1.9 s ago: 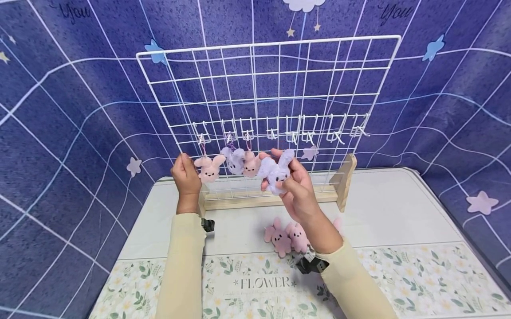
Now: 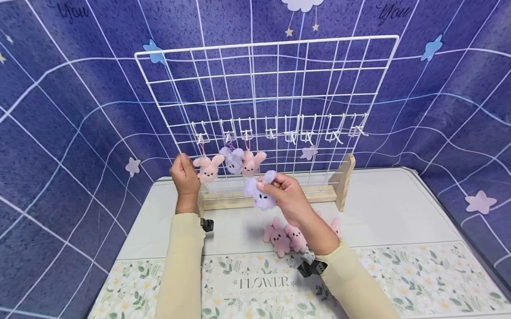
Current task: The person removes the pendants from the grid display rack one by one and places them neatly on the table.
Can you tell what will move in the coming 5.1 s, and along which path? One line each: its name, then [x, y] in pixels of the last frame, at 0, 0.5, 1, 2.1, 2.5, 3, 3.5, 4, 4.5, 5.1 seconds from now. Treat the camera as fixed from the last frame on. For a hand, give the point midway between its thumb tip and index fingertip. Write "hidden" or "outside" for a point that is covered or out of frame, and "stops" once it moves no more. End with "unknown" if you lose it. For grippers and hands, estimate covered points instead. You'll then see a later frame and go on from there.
purple plush bunny pendant: [262, 192] [257, 203] [255, 226] [261, 241] stops
pink plush bunny pendant: [251, 164] [251, 164] [251, 164] [251, 164] [251, 164] [251, 164] [251, 164] [251, 168] [254, 171] [255, 174]
right hand: [253, 185] [248, 195] [244, 216] [247, 234] [246, 229] [244, 222] [246, 181] [246, 178] [246, 173] [249, 162]

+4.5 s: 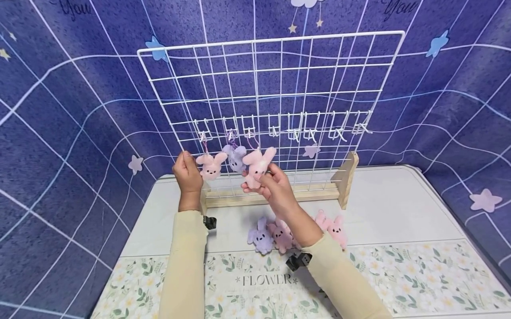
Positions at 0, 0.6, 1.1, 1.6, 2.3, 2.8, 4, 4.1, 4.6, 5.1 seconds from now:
pink plush bunny pendant: [257, 169] [258, 172] [258, 172] [253, 178] [243, 198] [241, 208] [240, 241] [240, 241] [242, 244] [243, 245]
right hand: [249, 171] [252, 160] [251, 160] [244, 175] [240, 182] [238, 191] [233, 226] stops

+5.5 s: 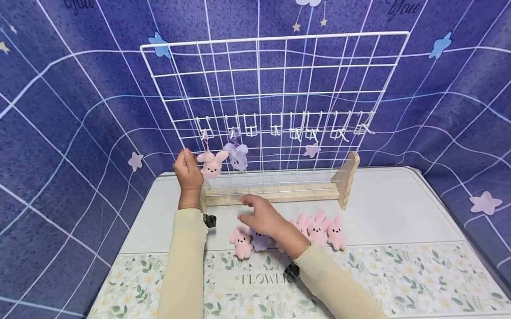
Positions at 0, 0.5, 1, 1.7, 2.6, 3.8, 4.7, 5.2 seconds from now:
purple plush bunny pendant: [239, 157] [239, 157] [236, 158] [234, 160] [238, 162] [229, 190] [222, 213] [222, 234]
right hand: [233, 208] [236, 175] [233, 165] [226, 162] [230, 164] [224, 193] [221, 211] [221, 229]

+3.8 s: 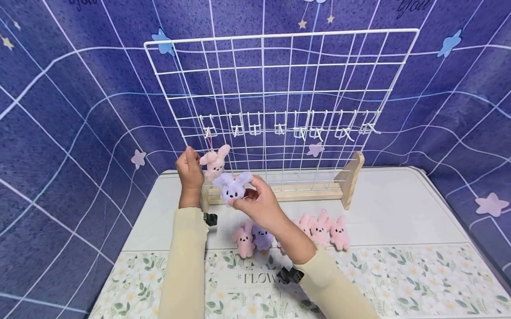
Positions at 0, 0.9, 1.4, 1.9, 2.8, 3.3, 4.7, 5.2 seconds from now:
purple plush bunny pendant: [232, 189] [225, 212] [224, 233] [224, 238] stops
pink plush bunny pendant: [215, 163] [215, 163] [215, 163] [215, 163] [215, 163] [215, 163] [214, 172] [212, 173]
right hand: [227, 192] [223, 209] [224, 227] [223, 233] [226, 232] [224, 220] [209, 170] [207, 171]

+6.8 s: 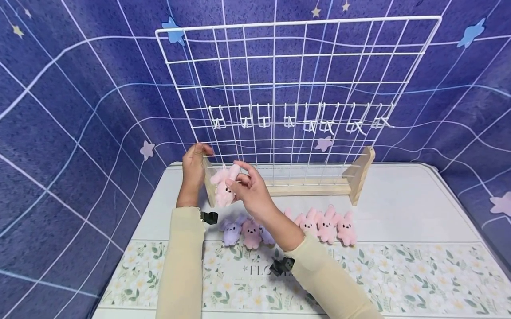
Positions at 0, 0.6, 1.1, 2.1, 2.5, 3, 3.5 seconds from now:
pink plush bunny pendant: [224, 187] [229, 204] [229, 214] [216, 229] stops
right hand: [225, 172] [226, 188] [225, 197] [216, 214] [217, 214] [222, 208] [235, 196]

